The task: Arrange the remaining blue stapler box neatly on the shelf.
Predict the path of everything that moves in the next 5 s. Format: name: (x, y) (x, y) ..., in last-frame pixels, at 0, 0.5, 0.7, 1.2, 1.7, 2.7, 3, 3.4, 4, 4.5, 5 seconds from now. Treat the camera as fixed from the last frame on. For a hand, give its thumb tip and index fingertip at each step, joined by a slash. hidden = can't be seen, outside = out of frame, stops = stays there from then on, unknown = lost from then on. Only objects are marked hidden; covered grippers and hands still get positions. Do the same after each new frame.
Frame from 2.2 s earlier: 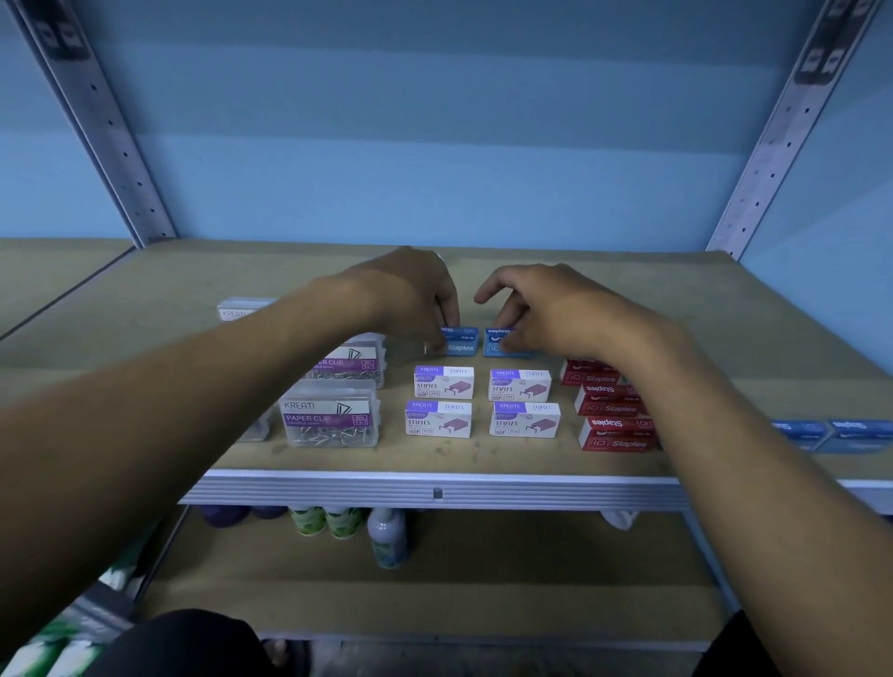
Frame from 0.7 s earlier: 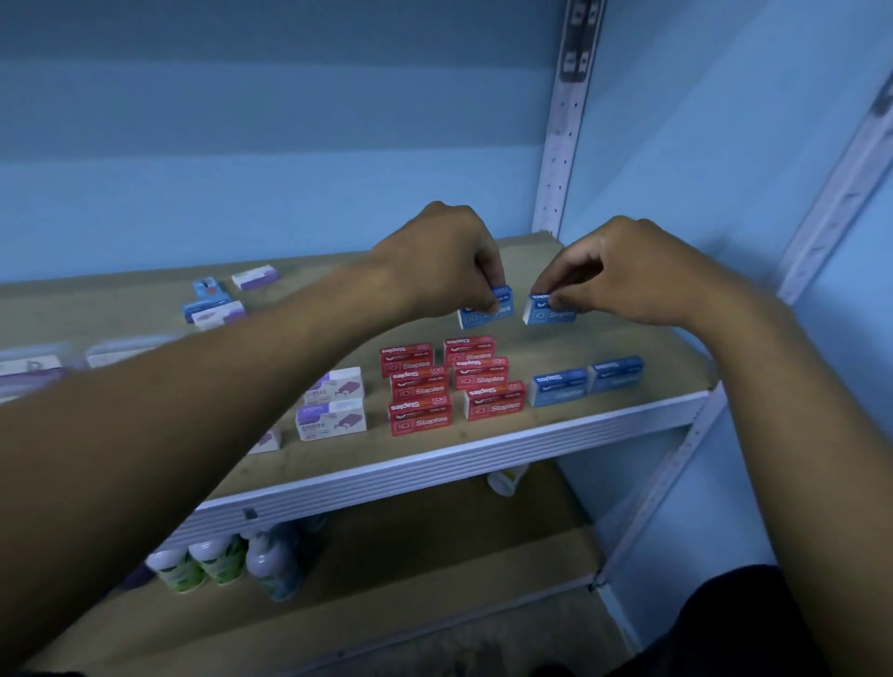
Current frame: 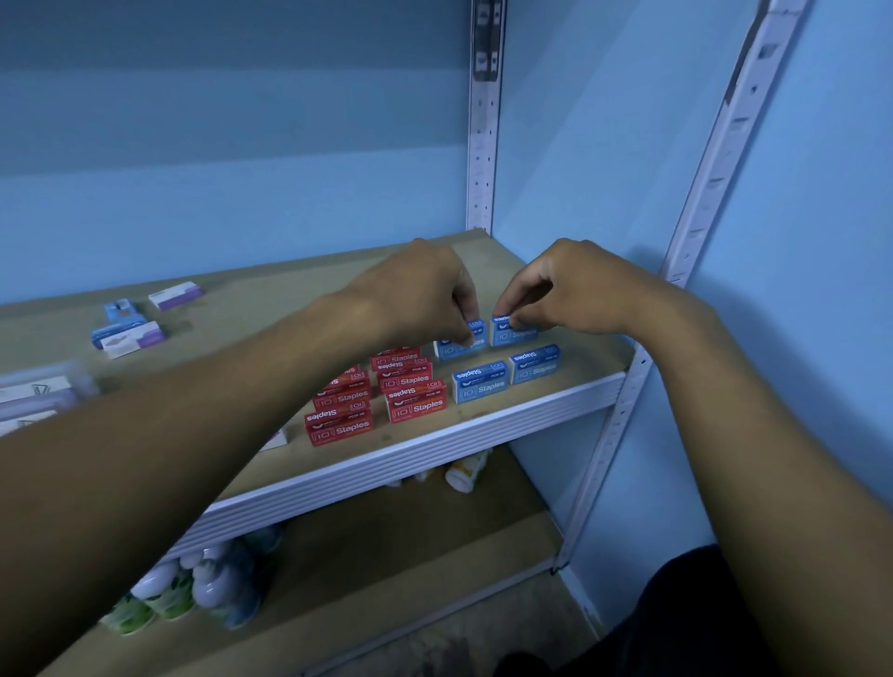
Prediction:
blue staples box: (460, 341) (463, 359) stops
purple and white staples box: (133, 339) (133, 339) (133, 339) (133, 339) (131, 338) (129, 336) (131, 339) (135, 343) (156, 333) (185, 359) (192, 364)
purple and white staples box: (174, 295) (174, 295) (174, 295) (174, 295) (174, 295) (168, 295) (179, 298) (182, 300) (223, 308) (258, 344) (240, 355)
left hand: (472, 335)/(472, 317) (473, 353)/(476, 334) (475, 342)/(474, 324) (373, 304)/(369, 299) (120, 331)/(112, 309) (134, 341)/(130, 323) (147, 340)/(150, 319) (163, 341)/(154, 328) (165, 320)/(163, 303) (186, 352)/(182, 335) (199, 367)/(200, 342)
right hand: (512, 324)/(496, 315) (515, 337)/(500, 329) (509, 329)/(496, 318) (391, 307)/(382, 274) (172, 325)/(164, 286) (168, 310)/(177, 305) (181, 306)/(182, 302) (182, 310)/(179, 294) (231, 304)/(212, 302) (266, 329)/(243, 346) (217, 357)/(232, 325)

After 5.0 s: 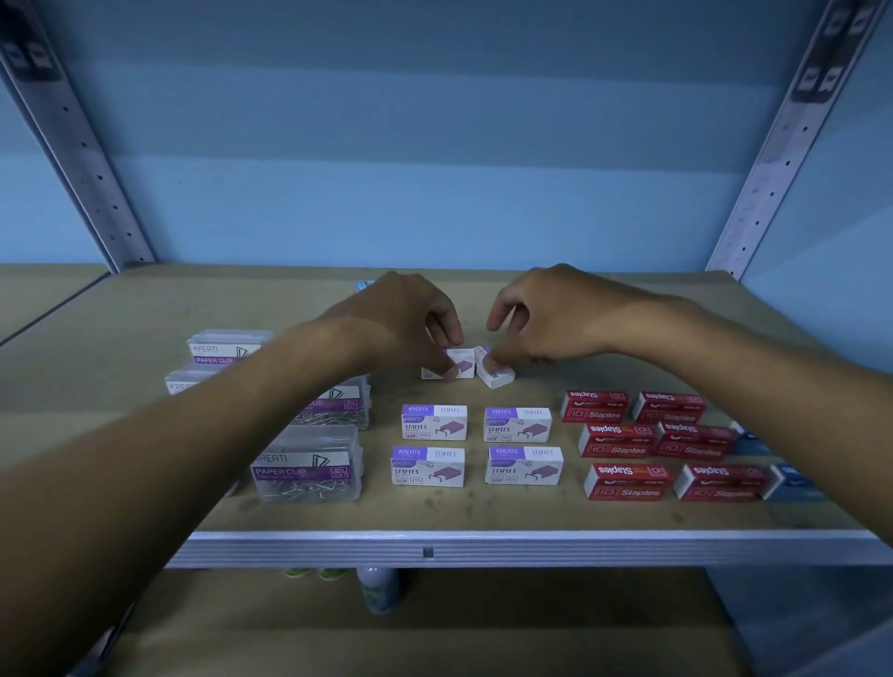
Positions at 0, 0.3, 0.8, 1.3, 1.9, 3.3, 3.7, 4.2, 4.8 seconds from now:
blue staples box: (364, 285) (364, 285) (364, 285) (364, 285) (364, 285) (364, 285) (364, 285) (363, 291) (359, 304)
purple and white staples box: (448, 364) (449, 364) (445, 357) (445, 362) (434, 376) (438, 386) stops
purple and white staples box: (494, 367) (487, 360) (505, 358) (504, 363) (508, 376) (513, 390) stops
left hand: (458, 370)/(459, 344) (457, 369)/(459, 351) (458, 361)/(457, 345) (456, 365)/(456, 348) (449, 380)/(446, 357) (352, 299)/(347, 266) (344, 298)/(345, 264) (350, 304)/(381, 282) (353, 306)/(357, 298)
right hand: (480, 366)/(489, 333) (464, 389)/(458, 346) (510, 355)/(479, 348) (510, 359)/(490, 355) (512, 373)/(491, 367) (455, 306)/(434, 293) (400, 329)/(380, 286) (388, 318)/(370, 298) (391, 325)/(392, 308)

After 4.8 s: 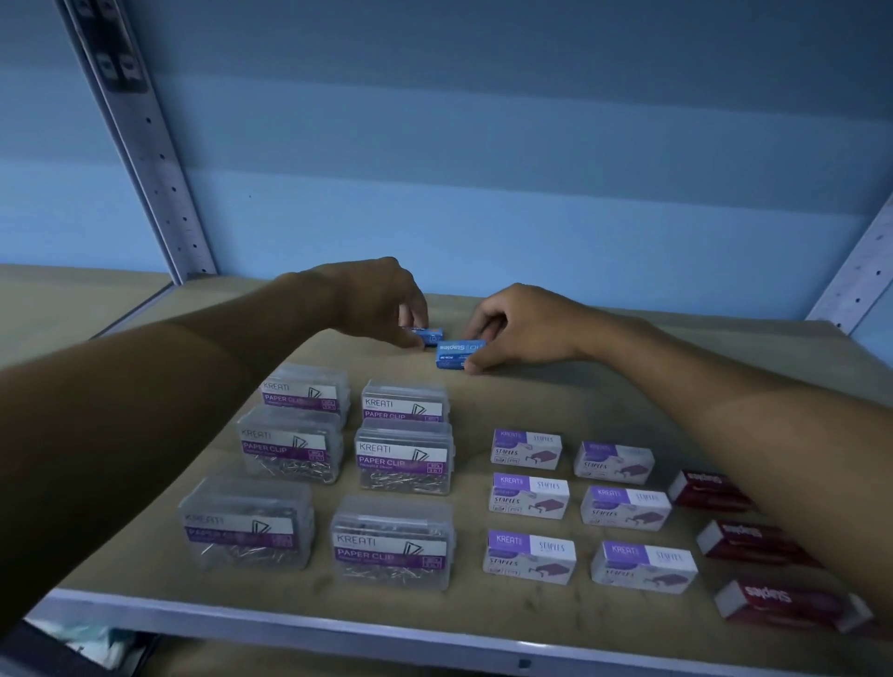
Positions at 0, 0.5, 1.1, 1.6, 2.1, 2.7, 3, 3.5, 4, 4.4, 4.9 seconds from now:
blue staples box: (426, 336) (431, 351) (436, 359) (440, 358) (456, 337) (430, 358) (433, 358) (660, 362) outside outside outside
blue staples box: (460, 355) (513, 358) (522, 367) (516, 373) (516, 374) (516, 372) (520, 370) (698, 365) outside outside outside
left hand: (421, 340)/(424, 329) (429, 338)/(434, 340) (434, 356)/(439, 344) (444, 359)/(447, 341) (459, 328)/(469, 308) (429, 360)/(437, 342) (433, 356)/(439, 342) (624, 346)/(628, 333) (885, 426)/(880, 409) outside outside
right hand: (464, 366)/(465, 347) (524, 352)/(506, 343) (505, 370)/(483, 317) (500, 376)/(491, 362) (498, 374)/(489, 361) (500, 380)/(485, 352) (512, 369)/(500, 353) (695, 360)/(667, 338) outside outside outside

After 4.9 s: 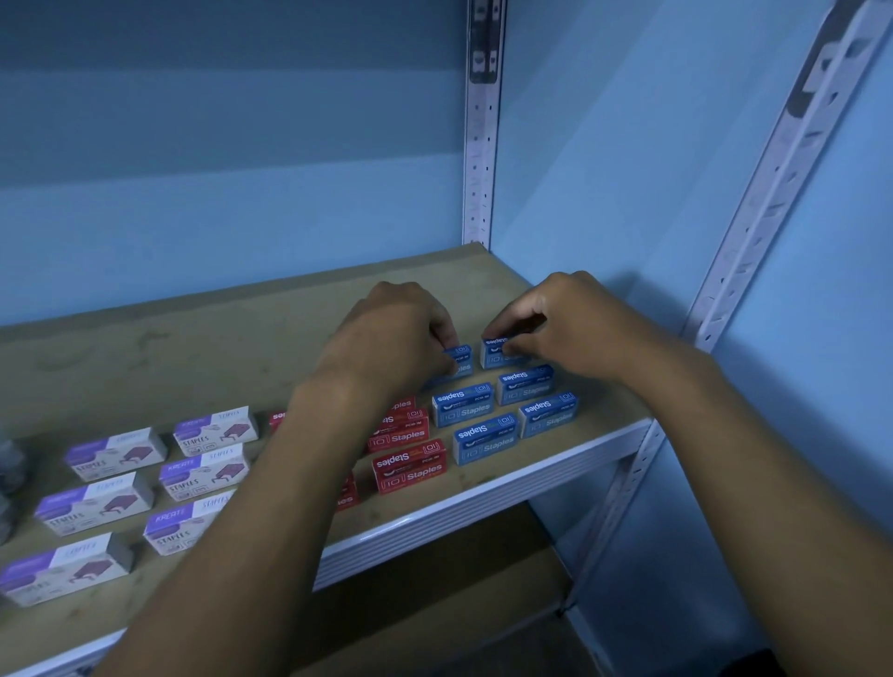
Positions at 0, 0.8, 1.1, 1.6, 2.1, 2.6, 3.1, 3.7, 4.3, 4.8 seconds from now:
blue staples box: (462, 403) (462, 403) (462, 403) (462, 403) (462, 403) (462, 403) (462, 403) (462, 403) (481, 389) (491, 400)
blue staples box: (525, 384) (525, 384) (525, 384) (525, 384) (525, 384) (525, 384) (525, 384) (525, 384) (531, 381) (543, 388)
blue staples box: (452, 363) (479, 378) stops
left hand: (454, 364)/(453, 349) (468, 353)/(466, 325) (494, 366)/(498, 351) (511, 434)/(508, 404) (500, 442)/(511, 411) (504, 439)/(513, 413) (512, 439)/(513, 408) (479, 400)/(490, 363) (482, 393)/(499, 365) (492, 400)/(510, 375)
right hand: (507, 347)/(486, 336) (520, 344)/(494, 327) (572, 354)/(540, 346) (556, 409)/(533, 389) (553, 417)/(528, 402) (556, 418)/(527, 403) (548, 419)/(527, 399) (533, 376)/(512, 354) (540, 374)/(516, 366) (550, 380)/(526, 372)

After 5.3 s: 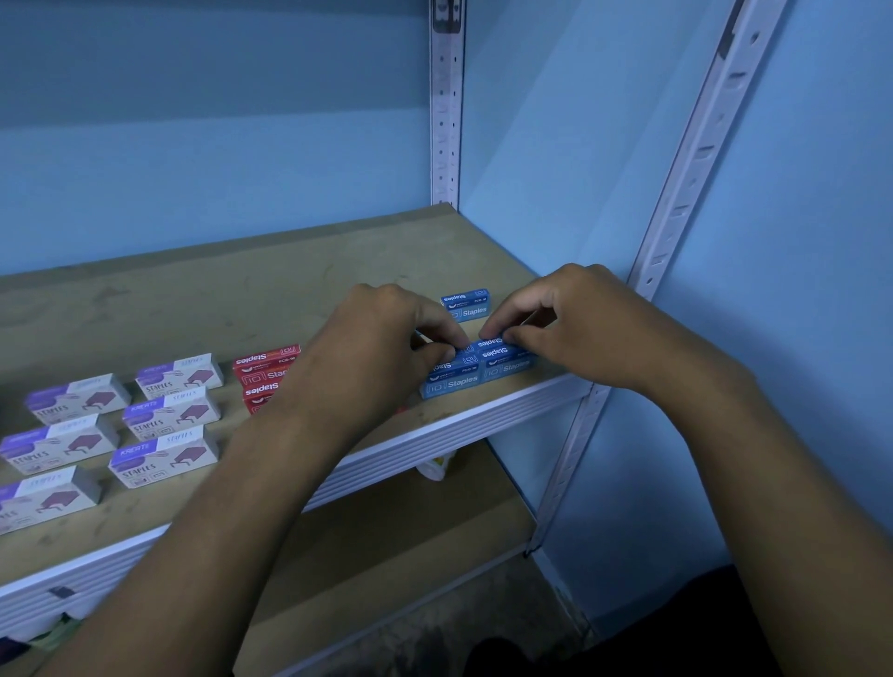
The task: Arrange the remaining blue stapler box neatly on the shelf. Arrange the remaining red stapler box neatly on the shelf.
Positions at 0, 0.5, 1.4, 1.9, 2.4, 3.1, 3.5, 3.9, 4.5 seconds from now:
blue staples box: (426, 307) (426, 307) (426, 307) (416, 313) (436, 330) (449, 349) (448, 347) (451, 347) (436, 348)
blue staples box: (466, 304) (466, 304) (466, 304) (467, 305) (486, 316) (493, 338) (497, 335) (496, 335) (485, 339)
left hand: (450, 346)/(470, 341) (466, 382)/(473, 342) (436, 317)/(436, 286) (416, 315)/(434, 292) (435, 327)/(457, 302) (445, 334)/(464, 329) (478, 352)/(474, 317) (473, 388)/(469, 328) (407, 336)/(403, 289)
right hand: (504, 333)/(482, 336) (502, 370)/(477, 341) (466, 304)/(448, 278) (472, 303)/(449, 293) (493, 310)/(464, 303) (501, 321)/(465, 325) (503, 366)/(465, 319) (511, 357)/(469, 343) (463, 326)/(428, 287)

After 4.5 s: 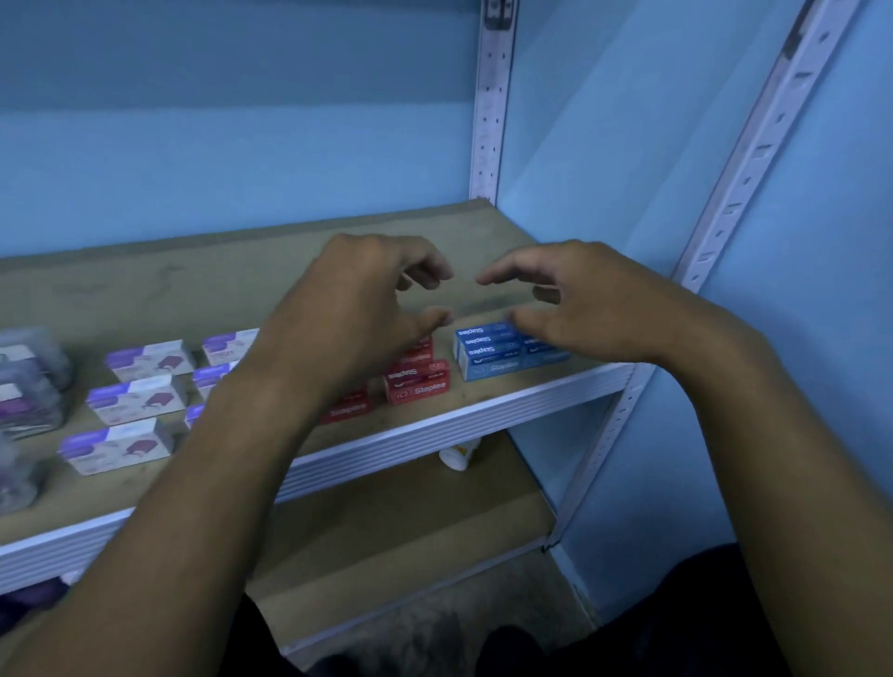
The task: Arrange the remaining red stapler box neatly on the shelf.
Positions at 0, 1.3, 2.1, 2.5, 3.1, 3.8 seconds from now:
red staples box: hidden (338, 367) (342, 383) (346, 386) (344, 382) (351, 379)
left hand: (455, 318)/(453, 273) (349, 357)/(366, 338) (361, 370)/(377, 350) (369, 357)/(378, 351) (372, 409)/(379, 340) (390, 409)/(380, 335)
right hand: (508, 312)/(475, 274) (398, 338)/(375, 332) (409, 351)/(383, 347) (398, 350)/(375, 348) (414, 386)/(377, 362) (407, 388)/(373, 363)

